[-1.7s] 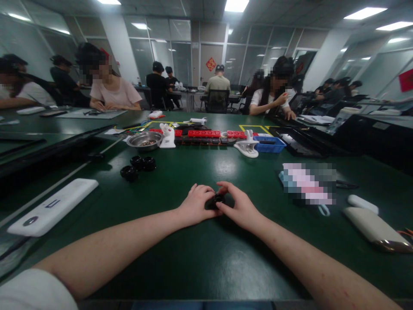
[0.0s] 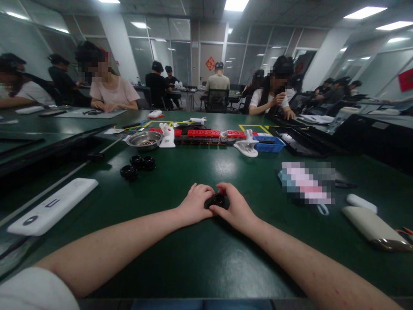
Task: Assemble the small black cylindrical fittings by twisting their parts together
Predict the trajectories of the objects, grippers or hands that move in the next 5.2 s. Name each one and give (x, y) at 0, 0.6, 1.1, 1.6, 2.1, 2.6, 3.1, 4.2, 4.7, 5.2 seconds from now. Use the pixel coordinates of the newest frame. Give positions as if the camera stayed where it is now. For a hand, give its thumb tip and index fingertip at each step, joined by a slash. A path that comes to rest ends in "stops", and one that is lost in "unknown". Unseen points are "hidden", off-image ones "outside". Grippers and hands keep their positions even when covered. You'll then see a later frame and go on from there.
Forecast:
right hand: (214, 206)/(216, 187) (219, 207)/(214, 186) (220, 206)/(216, 188) (222, 202)/(218, 186) (221, 205)/(216, 186) (221, 207)/(215, 185) (222, 208)/(216, 183) (222, 204)/(219, 181) stops

